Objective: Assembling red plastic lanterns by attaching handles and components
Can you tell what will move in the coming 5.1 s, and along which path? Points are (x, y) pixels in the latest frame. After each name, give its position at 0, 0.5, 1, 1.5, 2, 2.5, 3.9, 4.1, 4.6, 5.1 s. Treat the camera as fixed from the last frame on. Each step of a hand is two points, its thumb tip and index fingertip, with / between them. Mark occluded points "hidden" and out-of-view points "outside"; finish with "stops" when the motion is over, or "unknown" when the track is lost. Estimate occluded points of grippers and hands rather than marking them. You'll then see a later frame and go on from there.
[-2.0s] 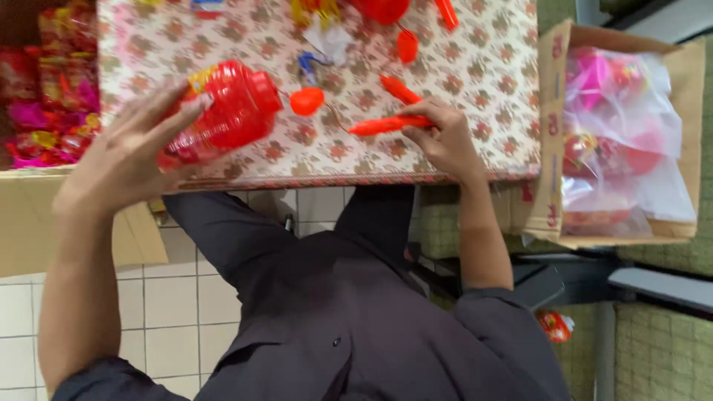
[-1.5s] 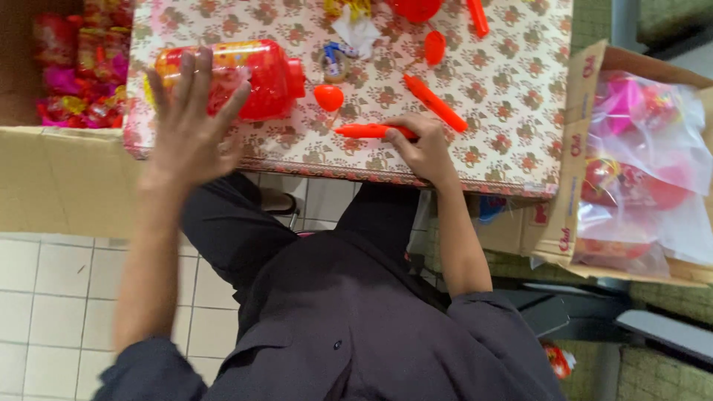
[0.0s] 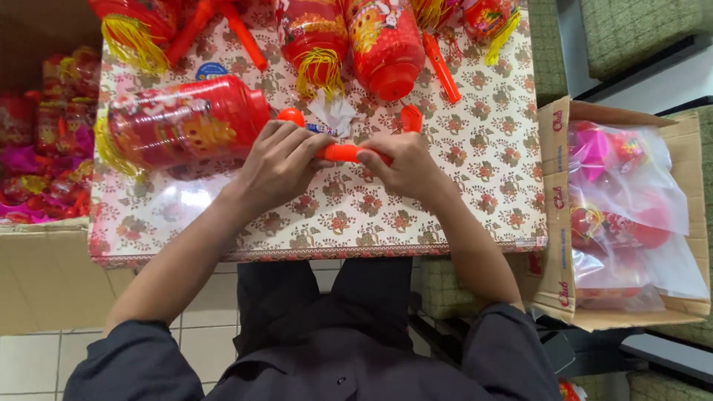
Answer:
red tube handle: (354, 154) (352, 161) (357, 156) (353, 146) (357, 145) (353, 145) (390, 111) (383, 114) (364, 129) (343, 111)
small red handle cap: hidden hidden hidden (301, 152) (303, 149) (302, 149) (339, 188) (332, 186) (325, 197) (317, 208)
left hand: (337, 163)/(333, 137) (329, 165)/(324, 154) (338, 163)/(329, 142) (327, 155)/(320, 135) (326, 154)/(319, 134) (327, 154)/(320, 134) (347, 189)/(341, 179) (339, 190)/(333, 174) (339, 204)/(335, 188) (356, 123)/(353, 101)
right hand: (356, 157)/(359, 162) (352, 169)/(356, 151) (357, 162)/(356, 149) (385, 133)/(386, 162) (373, 155)/(363, 129) (362, 150)/(363, 133) (378, 128)/(387, 111) (369, 131)/(375, 111) (356, 146)/(363, 124) (337, 143)/(348, 117)

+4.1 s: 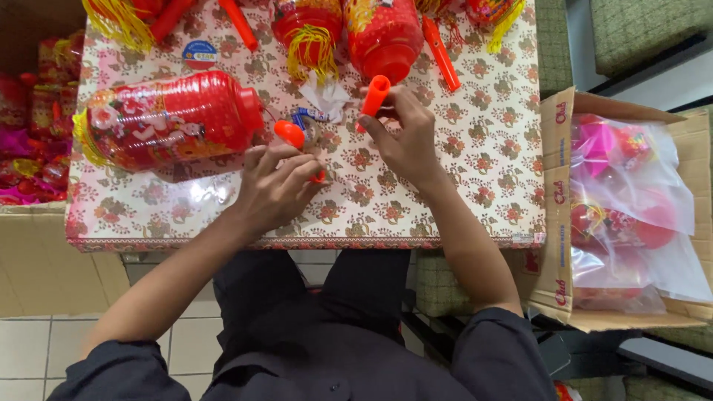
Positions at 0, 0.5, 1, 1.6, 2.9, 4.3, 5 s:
red tube handle: (373, 100) (353, 117) (326, 94) (300, 132) (239, 135) (310, 150) (320, 148)
small red handle cap: (319, 176) (311, 188) (303, 200) stops
blue battery: (312, 115) (312, 115) (312, 115) hidden (307, 112) (350, 98) (336, 139)
left hand: (325, 180)/(320, 163) (326, 196)/(322, 179) (340, 107)/(337, 81) (313, 142)/(319, 122) (211, 142)/(267, 138) (329, 159)/(329, 144) (344, 157)/(340, 136)
right hand: (358, 118)/(365, 97) (345, 135)/(352, 111) (322, 129)/(333, 101) (297, 127)/(297, 112) (322, 115)/(319, 110) (359, 91)/(353, 93) (329, 159)/(316, 114)

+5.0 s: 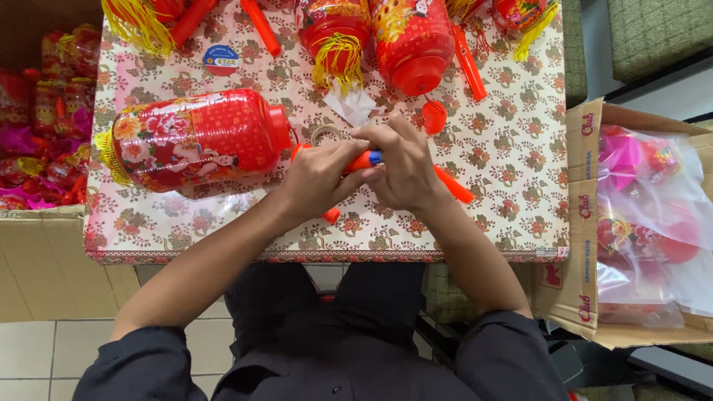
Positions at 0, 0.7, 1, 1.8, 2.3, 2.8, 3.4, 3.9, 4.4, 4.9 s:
red tube handle: (351, 163) (282, 148) (277, 145) (305, 156) (276, 197) (258, 234) (268, 248) (273, 231) (266, 226) (269, 223)
small red handle cap: (331, 214) (331, 214) (331, 214) (325, 220) (309, 208) (295, 223) (290, 234) (294, 217) (293, 212) (297, 208)
blue battery: (375, 158) (282, 142) (278, 138) (305, 151) (282, 188) (275, 217) hidden hidden hidden hidden
left hand: (376, 172)/(371, 150) (280, 147)/(307, 158) (282, 138)/(302, 155) (313, 159)/(326, 161) (273, 205)/(292, 172) (269, 237)/(268, 211) (283, 252)/(282, 228) (284, 237)/(285, 213) (282, 230)/(278, 212) (286, 225)/(283, 208)
right hand: (368, 179)/(353, 130) (342, 150)/(341, 144) (340, 153)/(338, 142) (330, 214)/(311, 216) (310, 216)/(301, 200) (300, 224)/(283, 212) (298, 233)/(292, 226) (299, 220)/(294, 209) (298, 218)/(290, 205) (299, 211)/(294, 199)

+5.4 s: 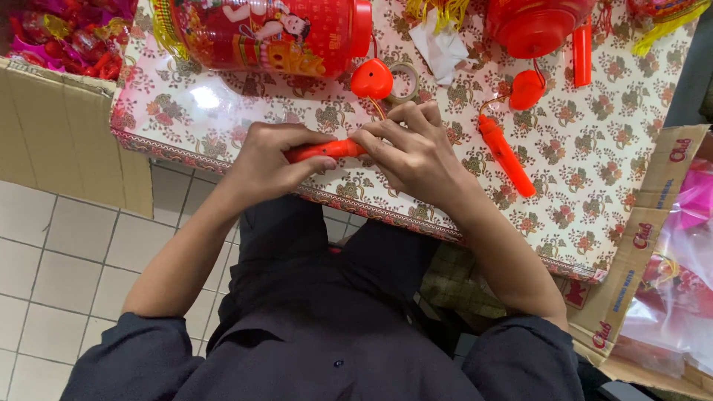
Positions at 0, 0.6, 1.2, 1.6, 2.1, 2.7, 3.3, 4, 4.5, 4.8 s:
red tube handle: (317, 150) (335, 148) (338, 155) (320, 176) (332, 167) (319, 162) (308, 176) (320, 164) (325, 159) (330, 164)
small red handle cap: (352, 147) (361, 148) (368, 147) (357, 168) (362, 162) (365, 154) (358, 167) (363, 158) (369, 155) (363, 154)
left hand: (335, 163)/(335, 144) (337, 147)/(335, 147) (330, 158)/(345, 155) (321, 153)/(324, 186) (334, 160)/(345, 176) (332, 172)/(343, 146) (317, 151)/(321, 177) (324, 123)/(325, 169) (333, 173)/(323, 146) (332, 154)/(330, 185)
right hand: (355, 152)/(355, 134) (359, 154)/(358, 135) (360, 155)/(356, 132) (360, 174)/(358, 164) (359, 172)/(361, 153) (364, 165)/(365, 143) (359, 172)/(358, 170) (360, 167)/(364, 154) (360, 166)/(366, 147) (361, 162)/(363, 146)

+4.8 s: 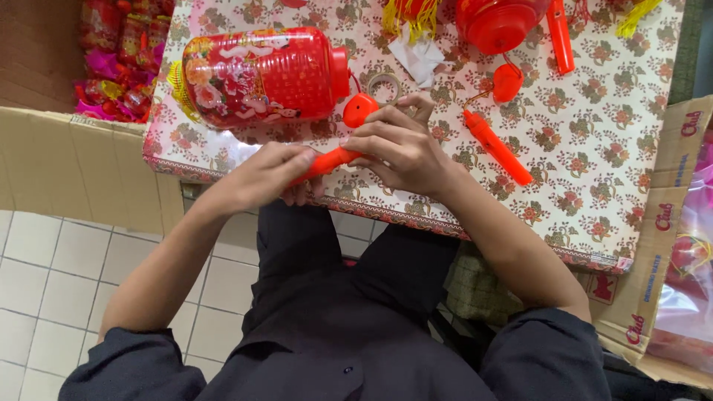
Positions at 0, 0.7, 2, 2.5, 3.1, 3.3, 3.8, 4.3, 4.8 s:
red lantern with yellow tassel: (260, 77) (260, 77) (260, 77) (260, 77) (260, 77) (260, 77) (221, 104) (311, 62) (366, 159)
red tube handle: (320, 166) (318, 163) (323, 155) (326, 167) (317, 178) (317, 172) (280, 124) (149, 9) (248, 117)
small red handle cap: (348, 154) (346, 155) (353, 149) (355, 154) (344, 164) (343, 155) (298, 98) (269, 90) (241, 81)
red heart-shaped piece: (360, 110) (360, 110) (360, 110) (360, 110) (352, 116) (354, 115) (325, 107) (312, 82) (299, 56)
left hand: (320, 156)/(323, 187) (312, 154)/(301, 203) (324, 170)/(315, 143) (320, 175)/(333, 171) (314, 187)/(324, 172) (313, 181)/(323, 163) (271, 137)/(294, 137) (122, 13)/(195, 25) (230, 127)/(271, 134)
right hand: (346, 162)/(347, 146) (346, 161)/(346, 150) (344, 154)/(347, 139) (346, 155)/(350, 132) (364, 122)/(354, 98) (372, 113)/(357, 98) (311, 141)/(286, 60) outside (381, 66)/(363, 83)

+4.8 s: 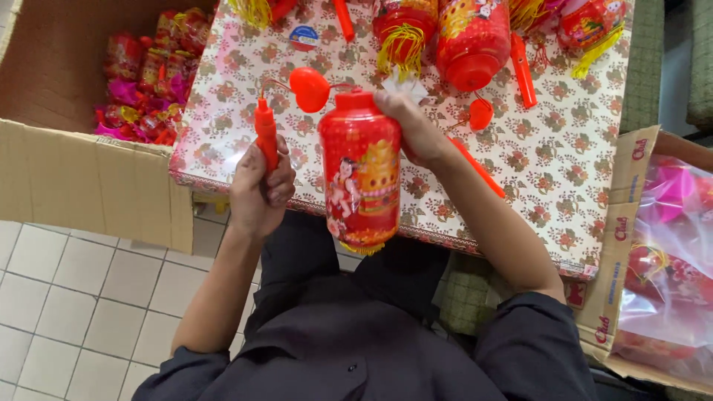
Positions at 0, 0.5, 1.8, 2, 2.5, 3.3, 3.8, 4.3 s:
red lantern with yellow tassel: (361, 169) (398, 158) (403, 139) stops
red tube handle: (266, 136) (310, 129) (359, 97) (362, 100) (355, 94) (351, 90) (350, 95) (356, 99)
small red handle cap: (263, 108) (319, 110) (385, 97) (387, 101) (378, 94) (385, 90) (384, 95) (380, 93)
red heart-shaped piece: (310, 89) (350, 83) (392, 55) stops
red lantern with yellow tassel: (474, 39) (474, 39) (486, 17) (474, 13) stops
left hand: (253, 143)/(284, 150) (303, 132)/(322, 134) (364, 107)/(360, 93) (365, 117)/(362, 92) (358, 100)/(352, 84) (351, 102)/(348, 78) (362, 115)/(346, 86) (346, 92)/(360, 97)
right hand: (373, 98)/(359, 111) (408, 79)/(392, 99) (495, 32)/(534, 9) (411, 78)/(407, 67) (364, 98)/(380, 90) (370, 97)/(388, 91) (372, 100)/(384, 92) (373, 95)/(375, 84)

